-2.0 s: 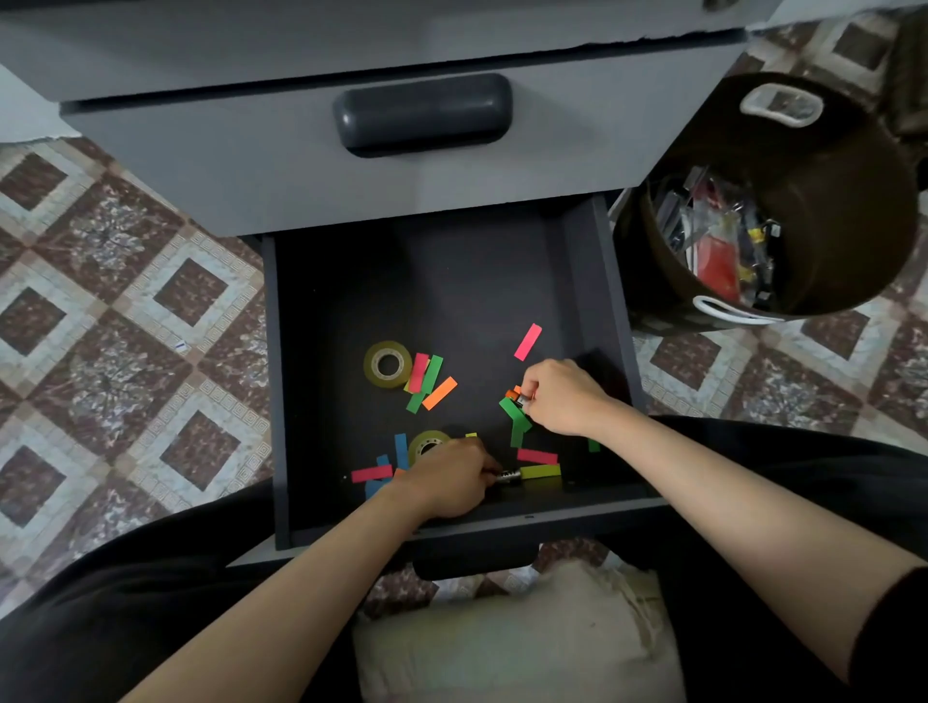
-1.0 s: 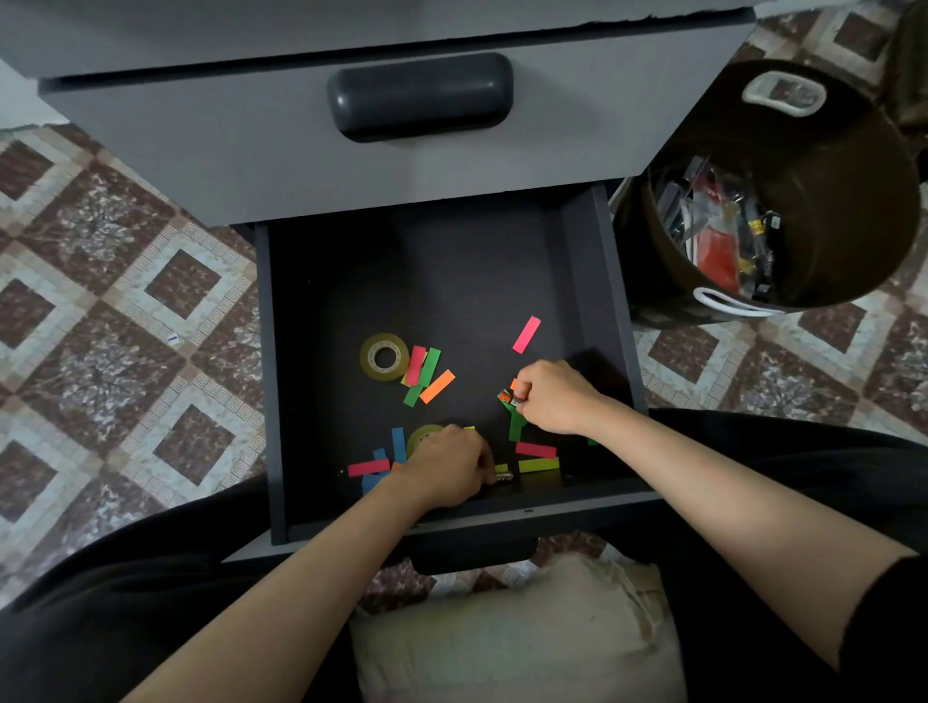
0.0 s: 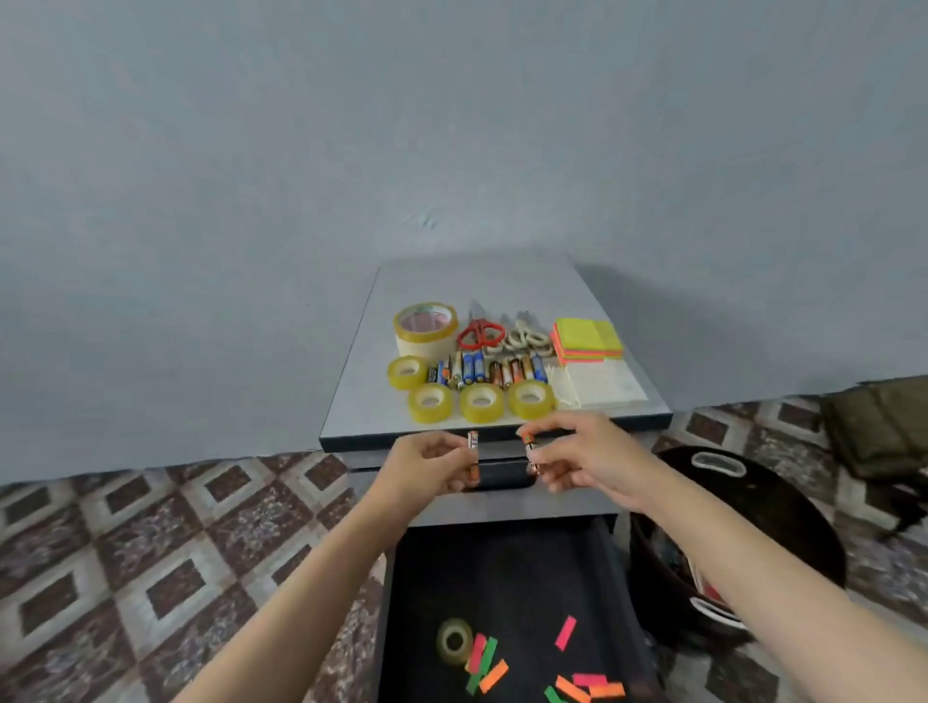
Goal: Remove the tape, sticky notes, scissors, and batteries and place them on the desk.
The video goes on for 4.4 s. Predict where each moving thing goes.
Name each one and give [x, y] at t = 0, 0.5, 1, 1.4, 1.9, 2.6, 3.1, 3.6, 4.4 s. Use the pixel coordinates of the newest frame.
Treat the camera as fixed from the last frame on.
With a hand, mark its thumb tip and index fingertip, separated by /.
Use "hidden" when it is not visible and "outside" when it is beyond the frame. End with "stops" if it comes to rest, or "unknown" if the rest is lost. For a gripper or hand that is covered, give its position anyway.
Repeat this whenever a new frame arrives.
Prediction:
orange and black battery: [531, 452] [509, 349] hidden hidden hidden hidden hidden hidden hidden
small yellowish tape roll: [455, 641] [455, 641] [455, 641] [455, 641] [455, 641] [457, 639] [455, 674] [455, 677] [420, 632]
small yellowish tape roll: outside outside outside outside outside outside outside outside [539, 625]
left hand: [474, 454]/[475, 457] [490, 343]/[493, 340] [485, 352]/[485, 357] [488, 378]/[487, 383] [464, 627]/[464, 636] [464, 648]/[466, 605] [459, 695]/[460, 632] [459, 693]/[458, 637] [436, 645]/[416, 596]
right hand: [527, 461]/[517, 441] [514, 346]/[505, 345] [502, 361]/[504, 359] [506, 367]/[507, 373] [533, 625]/[531, 633] [514, 684]/[513, 684] outside/[478, 694] outside/[478, 693] [527, 654]/[536, 613]

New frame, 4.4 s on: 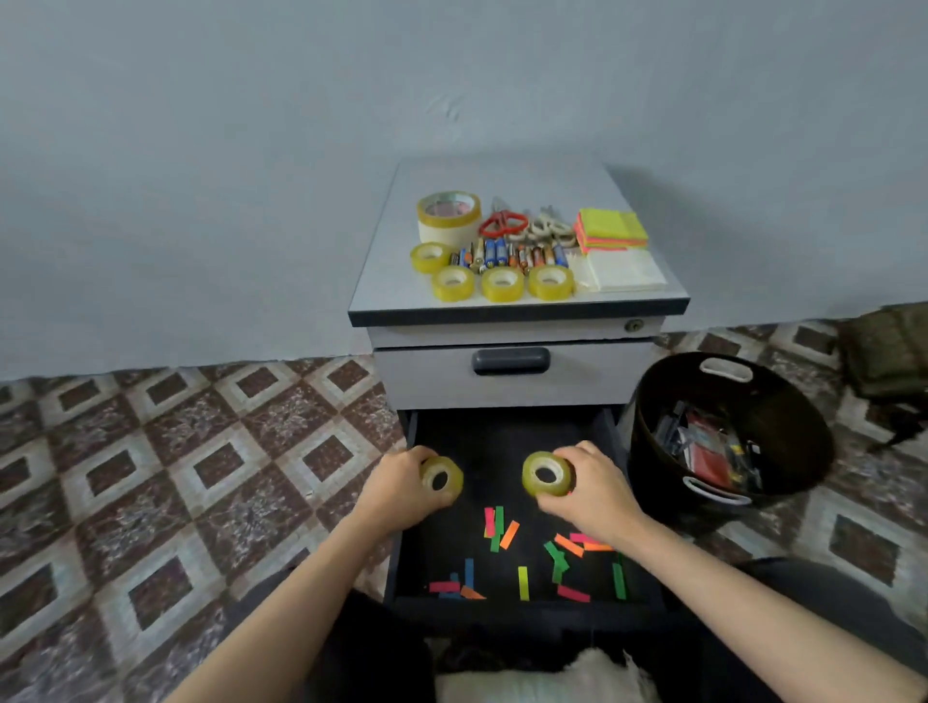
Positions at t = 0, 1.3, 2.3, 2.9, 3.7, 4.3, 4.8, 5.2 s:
small yellowish tape roll: [441, 478] [412, 275] [412, 277] [412, 277] [412, 277] hidden hidden hidden
small yellowish tape roll: [547, 474] [572, 326] [524, 272] [524, 270] [524, 270] hidden hidden hidden
pink sticky note strips: [444, 587] [444, 587] [444, 587] [444, 587] [444, 587] [451, 583] [465, 572] [492, 530]
left hand: [455, 486]/[437, 452] [412, 291]/[386, 248] [410, 297]/[388, 266] [427, 375]/[414, 340] [475, 498]/[478, 498] [447, 569]/[442, 560] [462, 558]/[457, 556] [495, 528]/[496, 524]
right hand: [535, 495]/[544, 466] [557, 342]/[571, 310] [513, 279]/[532, 245] [548, 364]/[545, 367] [518, 507]/[516, 506] [538, 508]/[529, 510] [553, 526]/[546, 534] [574, 574]/[573, 565]

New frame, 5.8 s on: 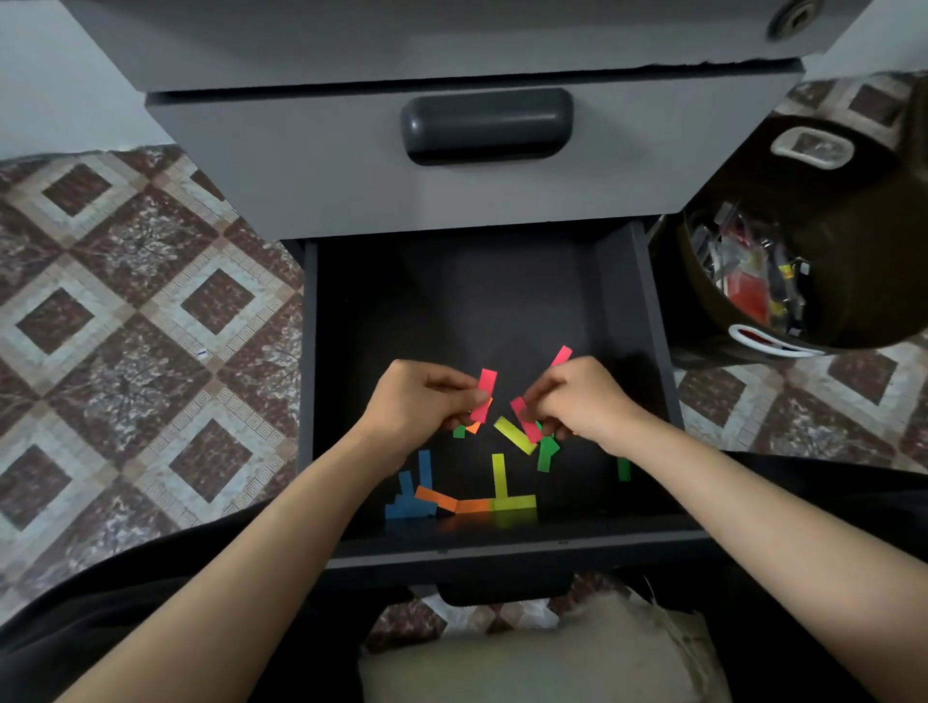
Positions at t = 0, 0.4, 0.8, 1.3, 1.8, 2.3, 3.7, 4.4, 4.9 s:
pink sticky note strips: [483, 394] [479, 392] [484, 402] [487, 411] [487, 396] [475, 382] [490, 378] [483, 371] [488, 367]
pink sticky note strip: [526, 419] [513, 399] [511, 393] [513, 399] hidden hidden hidden hidden hidden
pink sticky note strip: [580, 410] [580, 410] [580, 410] [580, 410] [580, 410] [580, 410] [580, 410] [567, 392] hidden
yellow sticky note strip: [513, 435] [496, 411] [479, 413] stops
left hand: [484, 393]/[485, 389] [483, 389]/[486, 389] [485, 397]/[489, 400] [491, 404]/[490, 405] [490, 390]/[490, 387] [480, 377]/[476, 373] [488, 374]/[493, 374] [478, 366]/[483, 366] [484, 364]/[486, 364]
right hand: [528, 411]/[522, 408] [514, 394]/[511, 394] [512, 390]/[508, 388] [516, 396]/[513, 389] [505, 394]/[496, 389] [573, 371]/[553, 355] [509, 369]/[499, 363] [571, 388]/[570, 379] [492, 355]/[486, 357]

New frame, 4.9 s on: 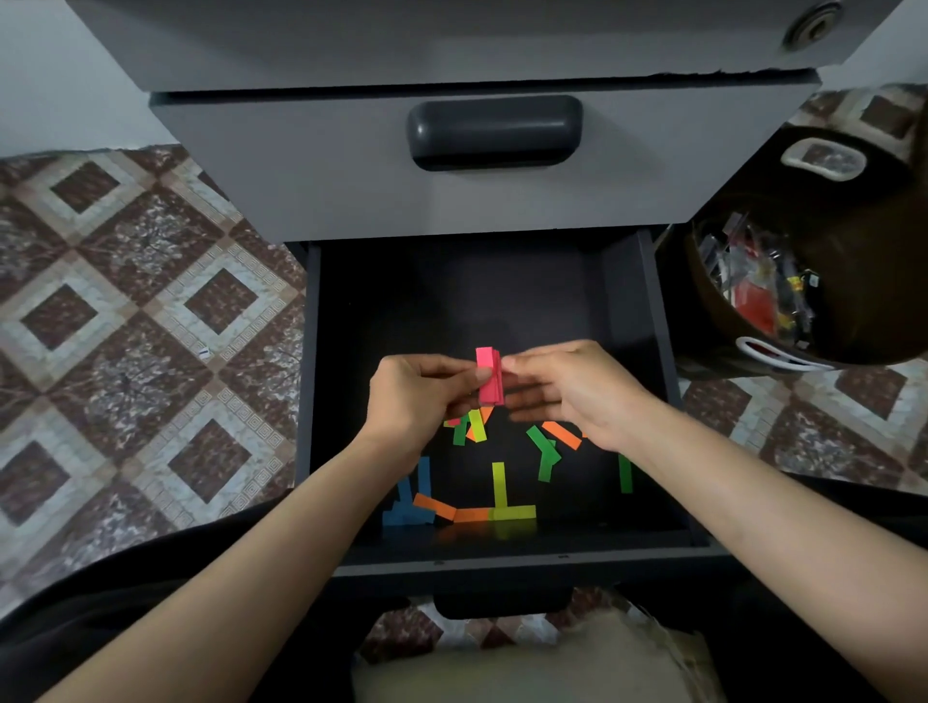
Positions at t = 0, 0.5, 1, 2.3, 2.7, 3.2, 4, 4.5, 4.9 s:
pink sticky note strips: [490, 375] [513, 361] [523, 371] [507, 374] [501, 368] [494, 375] [501, 378] [500, 387] [484, 372]
left hand: [486, 372]/[488, 372] [456, 391]/[473, 348] [429, 434]/[465, 391] [489, 356]/[491, 359] [491, 356]/[483, 358] [498, 381]/[499, 352] [500, 379]/[499, 360] [505, 388]/[498, 372] [485, 363]/[481, 347]
right hand: [495, 363]/[489, 365] [512, 355]/[509, 348] [520, 365]/[517, 356] [509, 379]/[498, 366] [497, 376]/[485, 357] [500, 382]/[505, 362] [492, 380]/[498, 368] [496, 384]/[493, 380] [506, 384]/[516, 366]

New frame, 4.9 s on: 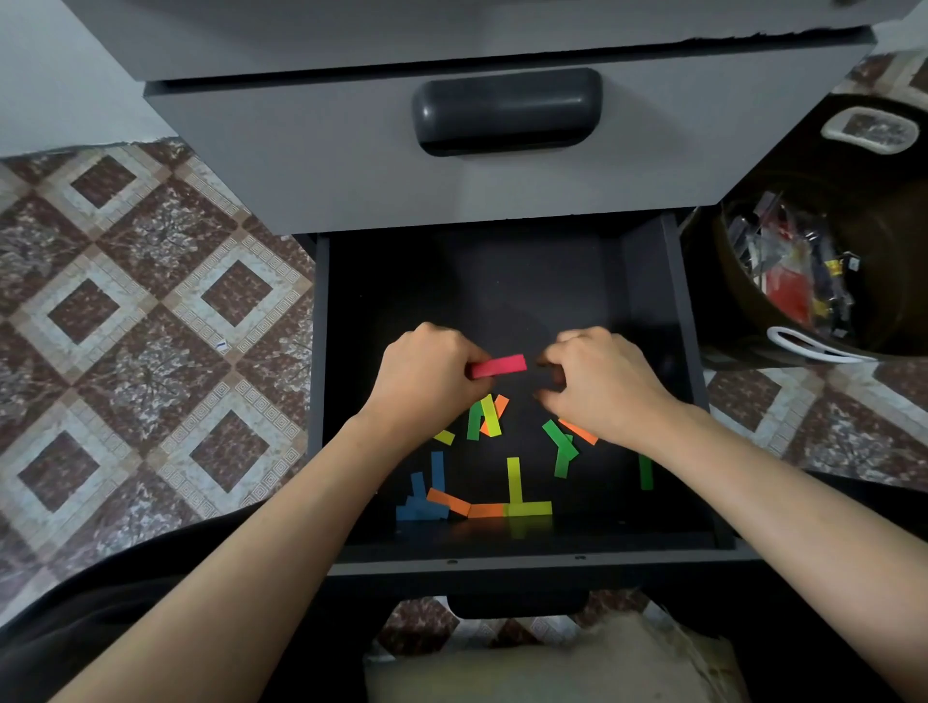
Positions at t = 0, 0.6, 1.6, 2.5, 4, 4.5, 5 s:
pink sticky note strips: [497, 367] [507, 379] [521, 337] outside outside outside outside
left hand: [498, 357]/[494, 340] [512, 368]/[505, 357] [538, 354]/[543, 335] outside [649, 21]/outside [647, 50]/outside [460, 457]/[450, 373]
right hand: [521, 379]/[531, 360] [506, 377]/[508, 354] [561, 358]/[546, 346] outside outside outside [567, 398]/[560, 366]

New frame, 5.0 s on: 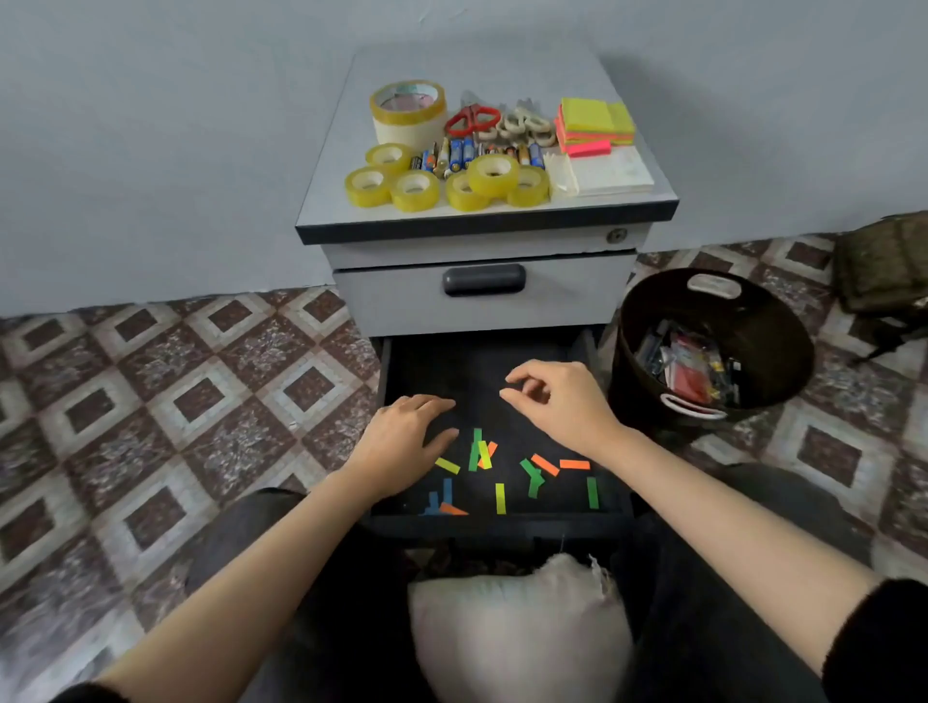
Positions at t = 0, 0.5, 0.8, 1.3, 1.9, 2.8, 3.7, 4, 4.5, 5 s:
yellow sticky note strip: [448, 465] [448, 465] [448, 465] [448, 469] [453, 467] [463, 430] [487, 429] [495, 422] [507, 415] [503, 421]
yellow sticky note strip: [500, 499] [500, 499] [500, 499] [500, 499] [500, 499] [500, 500] [491, 430] hidden hidden hidden
left hand: [457, 423]/[454, 390] [454, 431]/[450, 410] [457, 449]/[456, 431] [442, 463]/[445, 455] [449, 463]/[452, 461] [467, 433]/[466, 428] [486, 426]/[485, 425] [481, 421]/[488, 418] [473, 463]/[492, 444] [468, 450]/[468, 446]
right hand: [503, 390]/[502, 380] [488, 421]/[486, 399] [483, 438]/[484, 424] [488, 441]/[491, 439] [501, 449]/[499, 444] [509, 484]/[503, 490] [492, 430]/[489, 426] [494, 429]/[493, 423] [508, 418]/[507, 410] [507, 422]/[503, 417]

